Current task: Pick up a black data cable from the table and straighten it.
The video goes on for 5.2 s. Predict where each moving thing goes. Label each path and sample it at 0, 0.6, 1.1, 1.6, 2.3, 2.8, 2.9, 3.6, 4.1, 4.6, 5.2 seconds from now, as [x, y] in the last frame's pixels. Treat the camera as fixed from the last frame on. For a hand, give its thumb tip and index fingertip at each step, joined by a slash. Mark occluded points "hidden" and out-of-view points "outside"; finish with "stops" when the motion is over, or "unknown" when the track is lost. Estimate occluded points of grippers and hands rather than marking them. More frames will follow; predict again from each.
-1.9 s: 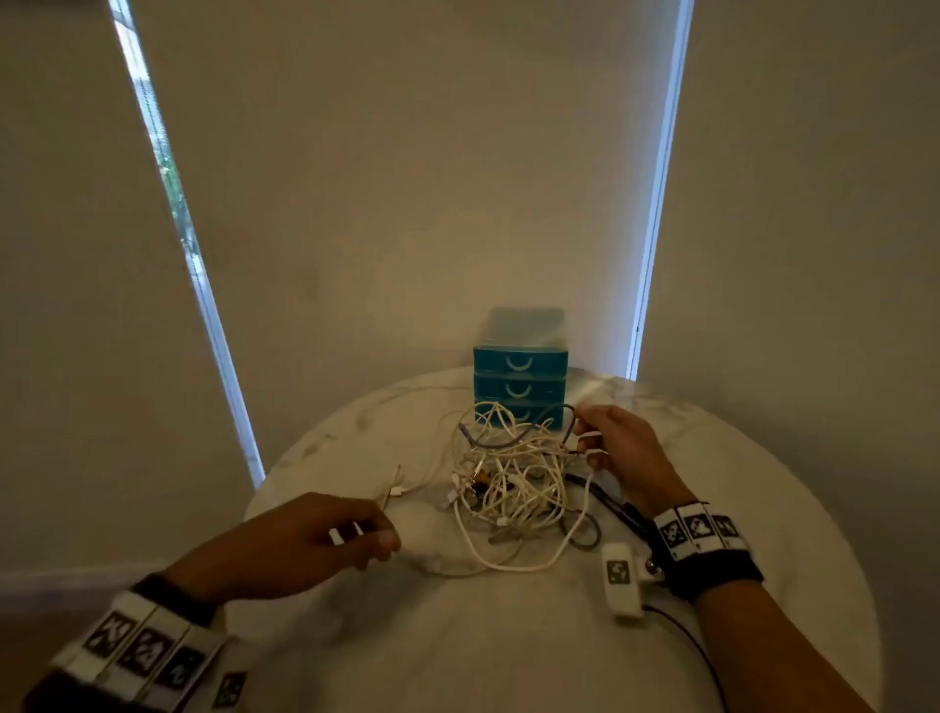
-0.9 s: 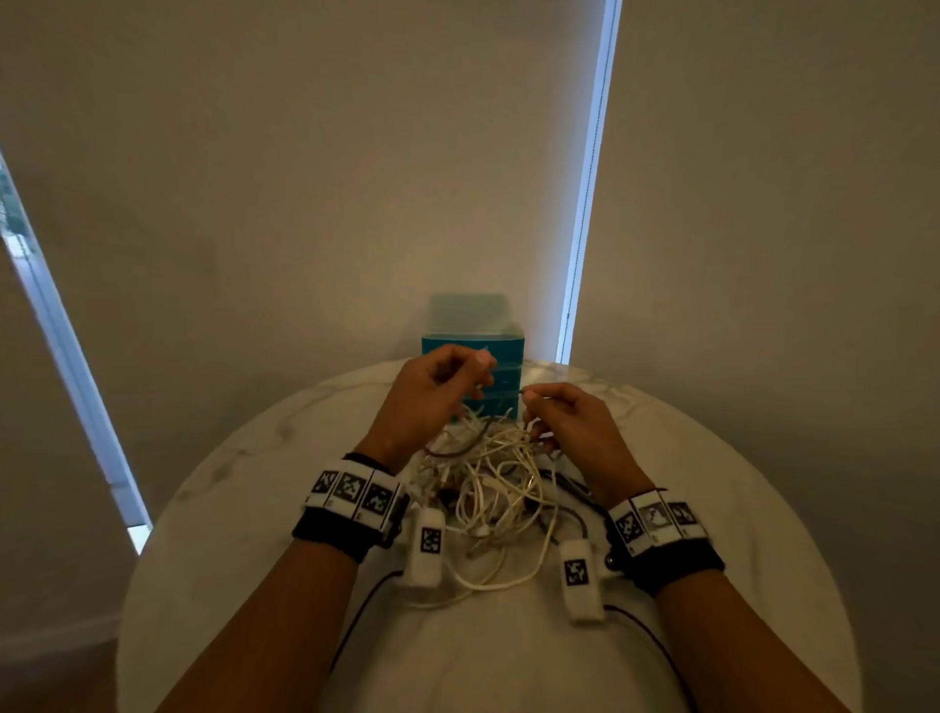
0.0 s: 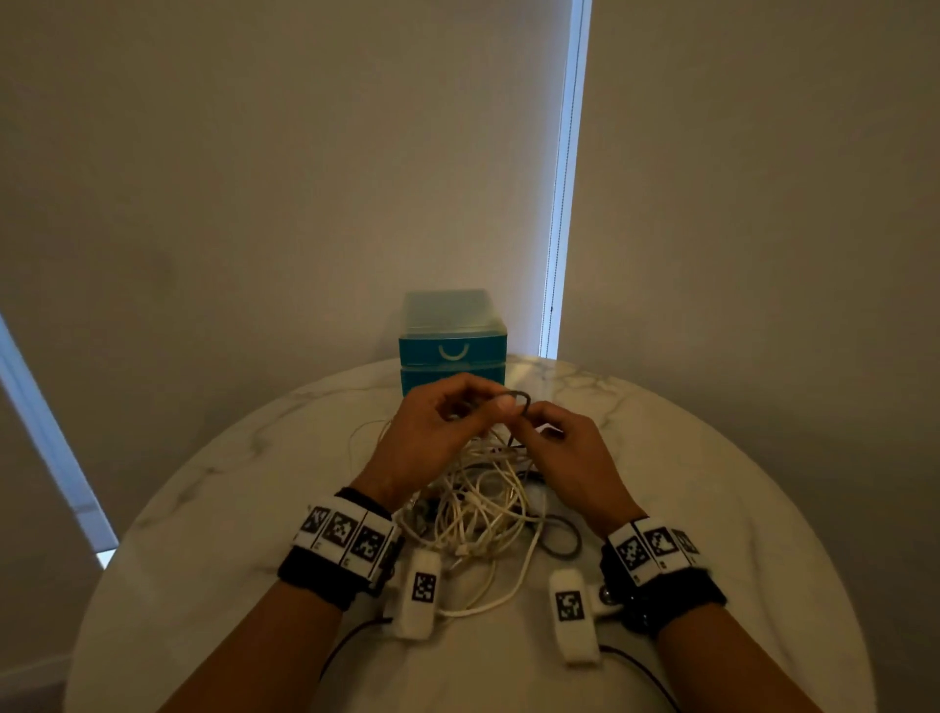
black data cable: [526, 398] [498, 383] [393, 328] [406, 329] [546, 378] [399, 347] [400, 376] [675, 455] [544, 298] [502, 373] [472, 288]
tangle of white cables: [473, 503] [472, 484] [454, 482] [467, 495] [479, 483] [468, 491] [467, 488] [473, 496] [470, 493] [468, 486] [458, 510]
left hand: [504, 401]/[507, 392] [493, 416]/[494, 392] [445, 369]/[450, 384] [475, 373]/[482, 369] [499, 400]/[492, 367] [402, 349]/[404, 342] [394, 335]/[398, 330] [495, 403]/[492, 369] [416, 339]/[418, 345] [390, 330]/[406, 337] [435, 338]/[443, 316]
right hand: [513, 411]/[507, 414] [511, 381]/[503, 356] [483, 416]/[474, 420] [486, 417]/[485, 418] [549, 355]/[534, 339] [489, 423]/[490, 413] [496, 416]/[500, 403] [559, 352]/[553, 348] [495, 423]/[499, 408] [552, 365]/[575, 364] [433, 423]/[433, 414]

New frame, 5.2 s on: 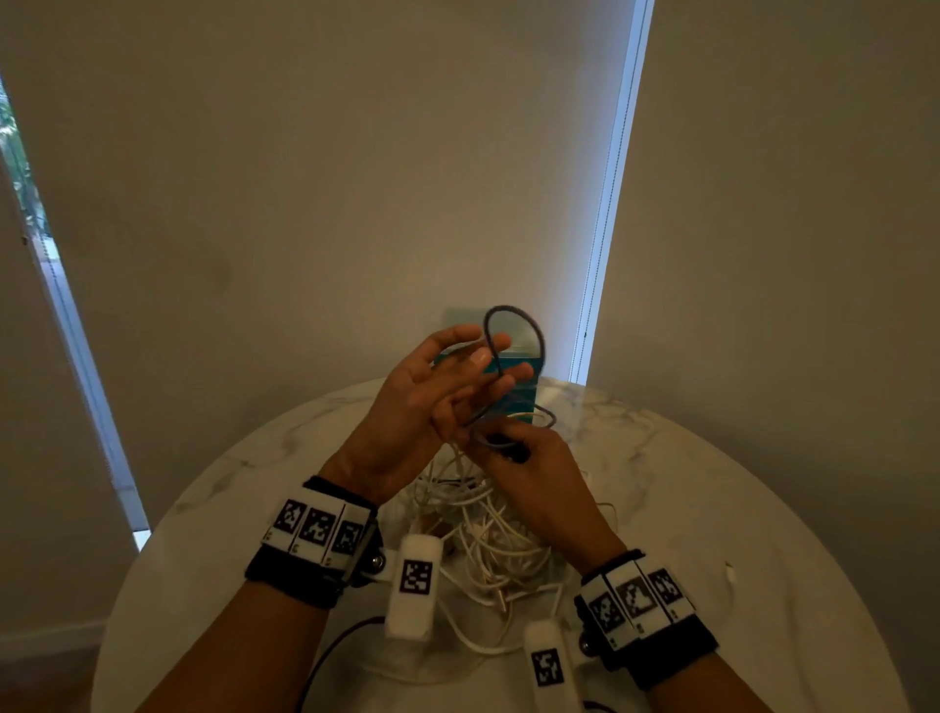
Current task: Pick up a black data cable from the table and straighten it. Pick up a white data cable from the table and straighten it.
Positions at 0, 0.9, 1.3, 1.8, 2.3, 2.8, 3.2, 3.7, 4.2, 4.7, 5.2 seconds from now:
black data cable: [514, 310] [653, 369] [625, 302] [661, 261] [578, 382] [340, 320] [374, 353] [318, 253] [361, 393] [367, 326] [433, 294]
tangle of white cables: [482, 529] [506, 498] [520, 492] [491, 507] stops
left hand: [475, 356]/[483, 336] [485, 408]/[481, 374] [541, 434]/[547, 395] [506, 323]/[523, 331] [453, 312]/[457, 346] [193, 247]/[71, 217] [359, 359]/[362, 373] [255, 277]/[265, 298] [361, 263]/[355, 243] [387, 316]/[382, 344] [422, 283]/[432, 304]
right hand: [465, 439]/[465, 430] [666, 364]/[646, 360] [628, 296]/[620, 311] [655, 261]/[671, 276] [555, 284]/[546, 316] [483, 261]/[478, 249] [425, 315]/[431, 313] [473, 320]/[476, 332] [458, 298]/[462, 313] [479, 376]/[491, 385] [409, 449]/[431, 432]

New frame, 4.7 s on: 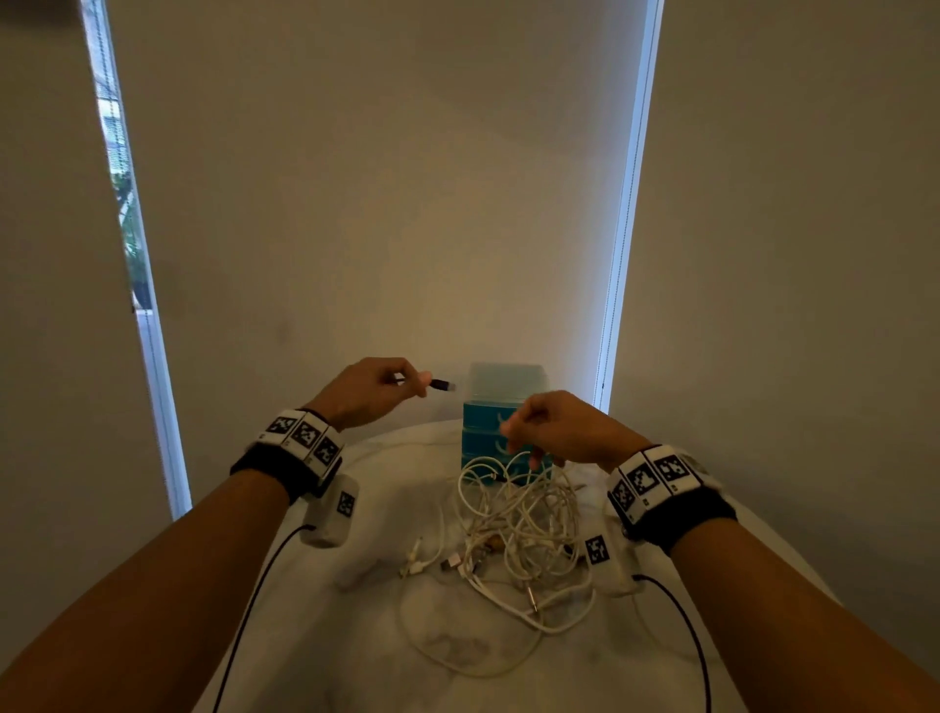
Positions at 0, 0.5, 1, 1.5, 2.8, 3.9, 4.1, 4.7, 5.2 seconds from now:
black data cable: [411, 382] [465, 358] [308, 587] [320, 595] [457, 433] [295, 619] [296, 617] [432, 446] [287, 628]
white data cable: hidden hidden hidden [544, 484] [574, 339] [545, 439] [534, 434] [580, 380] [511, 403]
tangle of white cables: [521, 529] [521, 529] [517, 528] [529, 525] [523, 503] [537, 532] [528, 526] [508, 500] [508, 515]
left hand: [428, 374]/[423, 397] [458, 349]/[464, 365] [491, 435]/[497, 457] [491, 457]/[499, 477] [463, 435]/[474, 440] [517, 464]/[507, 458] [517, 464]/[510, 463] [444, 446]/[439, 458] [485, 438]/[477, 419]
right hand: [503, 424]/[513, 432] [444, 486]/[462, 473] [518, 509]/[525, 506] [544, 477]/[542, 481] [554, 364]/[556, 364] [558, 457]/[564, 434] [546, 448]/[557, 436] [624, 377]/[631, 377] [528, 406]/[534, 404]

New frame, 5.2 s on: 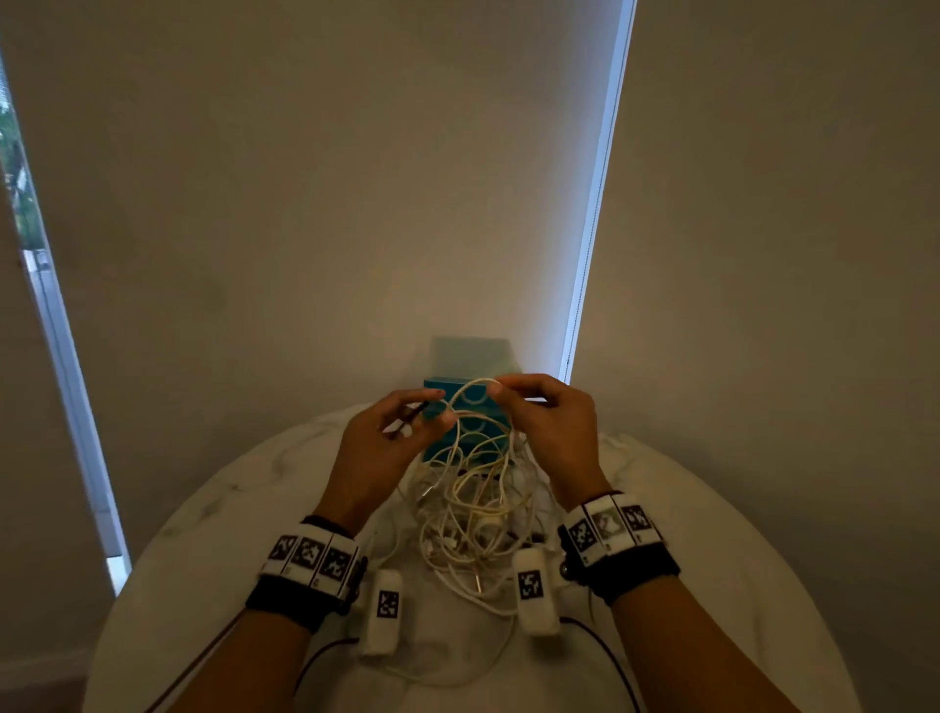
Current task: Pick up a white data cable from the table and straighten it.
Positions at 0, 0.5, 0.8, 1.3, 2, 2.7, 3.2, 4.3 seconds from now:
black data cable: [206, 651] [414, 419] [410, 425] [402, 423] [348, 404] [376, 407] [515, 409] [494, 424]
white data cable: [477, 381] [480, 383] [522, 396] [476, 321] [423, 356] [550, 409] [503, 237] [499, 312]
tangle of white cables: [473, 507] [459, 529] [472, 517] [483, 510] [483, 510] [483, 510] [500, 508] [482, 500]
left hand: [448, 420]/[439, 398] [436, 415]/[436, 415] [430, 420]/[429, 421] [425, 416]/[429, 409] [382, 393]/[399, 401] [400, 398]/[420, 413] [539, 411]/[528, 392] [528, 437]/[533, 439]
right hand: [496, 385]/[503, 382] [426, 447]/[433, 422] [459, 419]/[454, 422] [527, 339]/[515, 349] [458, 406]/[458, 397] [568, 410]/[571, 432] [558, 228]/[534, 246] [556, 290]/[532, 312]

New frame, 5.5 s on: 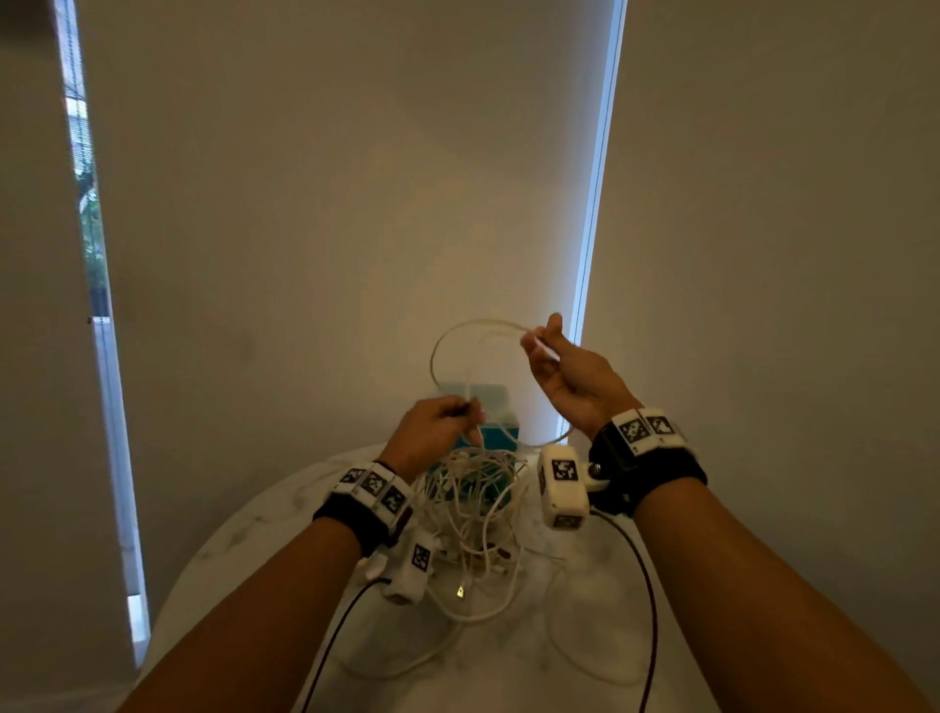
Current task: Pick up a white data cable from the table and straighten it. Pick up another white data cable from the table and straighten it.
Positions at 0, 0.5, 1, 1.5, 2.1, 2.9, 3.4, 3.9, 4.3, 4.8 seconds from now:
black data cable: [460, 410] [445, 419] [425, 425] [279, 555] [185, 588] [311, 497] [191, 442] [298, 489] [247, 527] [188, 570]
white data cable: [470, 323] [455, 410] [467, 411] [529, 350] [327, 469] [371, 428] [201, 431] [338, 460] [443, 460] [381, 436]
off-white data cable: [397, 673] [397, 673] [397, 673] [397, 673] [397, 673] [397, 673] [397, 673] [397, 673] [397, 673] [413, 621]
tangle of white cables: [473, 507] [468, 506] [470, 488] [456, 541] stops
left hand: [477, 408]/[481, 426] [468, 412]/[466, 432] [431, 430]/[424, 432] [398, 366]/[394, 394] [269, 330]/[287, 364] [378, 476]/[381, 438] [109, 460]/[98, 456] [311, 437]/[323, 428] [438, 450]/[434, 479] [366, 437]/[377, 459]
right hand: [555, 315]/[535, 333] [493, 397]/[484, 432] [507, 395]/[507, 429] [582, 339]/[563, 353] [346, 449]/[360, 452] [415, 390]/[419, 399] [468, 377]/[468, 380] [472, 419]/[473, 424] [450, 438]/[456, 440] [385, 624]/[393, 612]

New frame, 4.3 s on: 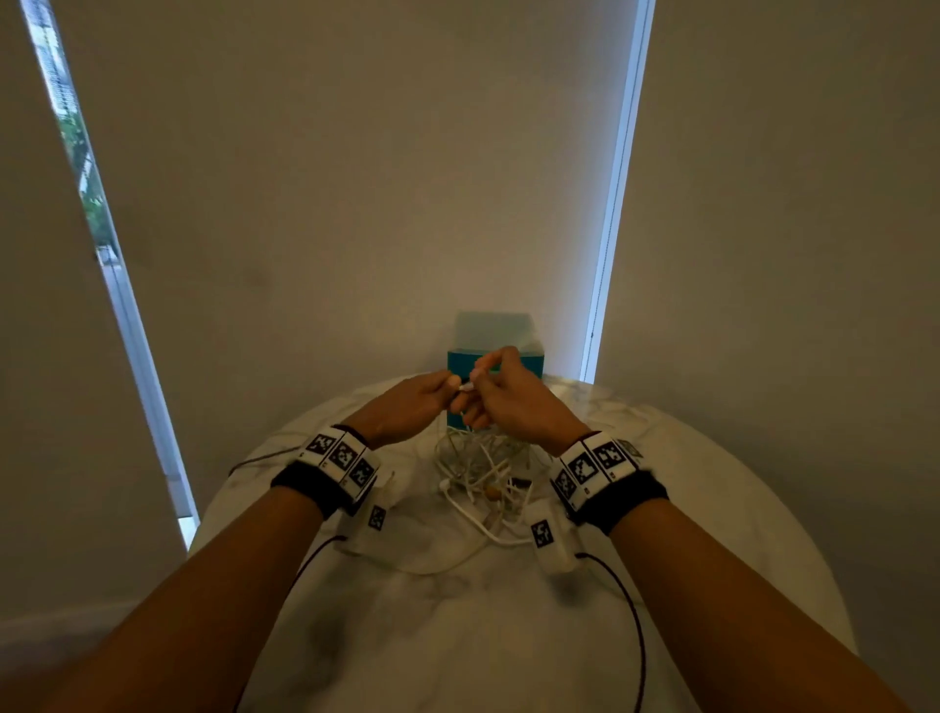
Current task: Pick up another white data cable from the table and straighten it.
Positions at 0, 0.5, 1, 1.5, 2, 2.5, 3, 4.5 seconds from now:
black data cable: [264, 457] [213, 497] [255, 490] [261, 491] [250, 494] [250, 490] [260, 494] [269, 496]
white data cable: [464, 388] [398, 366] [266, 460] [273, 458] [269, 457] [267, 460] [264, 455] [273, 460]
off-white data cable: [426, 573] [441, 555] [478, 400] [445, 428] [430, 428] [500, 356] [453, 393] [492, 363]
tangle of white cables: [492, 473] [492, 473] [492, 473] [492, 473] [492, 473] [480, 428] [478, 438] [467, 431]
left hand: [458, 378]/[455, 408] [383, 367]/[395, 389] [438, 380]/[432, 400] [429, 391]/[429, 407] [390, 372]/[396, 384] [417, 381]/[415, 397] [450, 394]/[446, 395] [447, 381]/[450, 385]
right hand: [470, 364]/[477, 367] [411, 548]/[418, 537] [500, 425]/[501, 422] [453, 463]/[460, 459] [448, 475]/[452, 450] [514, 386]/[523, 380] [464, 450]/[482, 411] [508, 413]/[509, 403]

